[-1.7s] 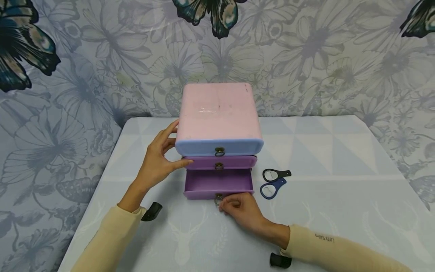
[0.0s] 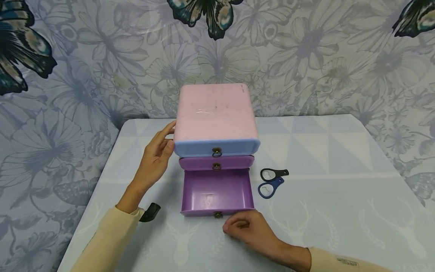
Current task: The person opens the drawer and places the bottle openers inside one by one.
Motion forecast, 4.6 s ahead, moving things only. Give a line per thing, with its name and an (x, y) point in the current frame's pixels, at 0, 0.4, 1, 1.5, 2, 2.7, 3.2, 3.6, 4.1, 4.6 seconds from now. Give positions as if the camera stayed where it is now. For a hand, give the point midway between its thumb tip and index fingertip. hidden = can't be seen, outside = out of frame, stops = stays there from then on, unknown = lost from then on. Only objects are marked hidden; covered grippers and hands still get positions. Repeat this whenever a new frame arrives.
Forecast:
black bottle opener: (273, 175) (273, 175) (273, 175) (273, 175) (273, 175) (273, 175) (274, 172) (272, 170) (262, 177) (243, 185)
right hand: (224, 232) (235, 224) (262, 203) (276, 181) (284, 172) (283, 174) (285, 173) (282, 173) (271, 178) (254, 185)

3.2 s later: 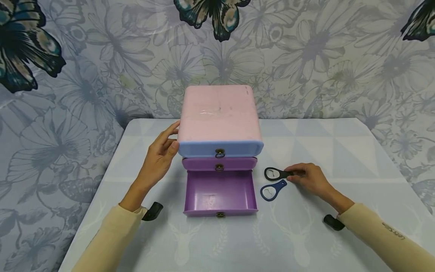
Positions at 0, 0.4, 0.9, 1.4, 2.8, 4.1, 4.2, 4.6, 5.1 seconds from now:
black bottle opener: (277, 174) (275, 173) (265, 179) (246, 186) (210, 199) (208, 203) stops
right hand: (288, 176) (285, 175) (274, 181) (257, 187) (217, 198) (231, 199) (235, 200) (257, 191) (273, 184)

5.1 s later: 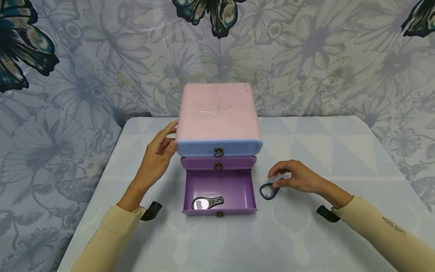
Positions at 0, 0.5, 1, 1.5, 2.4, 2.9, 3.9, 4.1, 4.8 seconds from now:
blue bottle opener: (271, 190) (271, 188) (271, 188) (271, 183) (246, 184) (234, 186) (230, 187) stops
right hand: (272, 183) (276, 186) (277, 188) (277, 184) (251, 186) (239, 189) (235, 189) (235, 189) (231, 187)

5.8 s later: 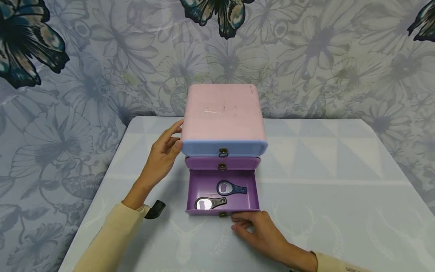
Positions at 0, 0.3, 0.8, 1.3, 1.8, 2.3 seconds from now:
purple plastic drawer with ring pull: (223, 193) (223, 193) (222, 190) (223, 187) (223, 181) hidden
black bottle opener: (210, 203) (210, 203) (210, 199) (210, 193) (211, 179) hidden
blue bottle opener: (231, 188) (231, 188) (231, 186) (231, 180) (233, 172) hidden
right hand: (231, 226) (226, 225) (222, 224) (223, 215) (224, 199) unknown

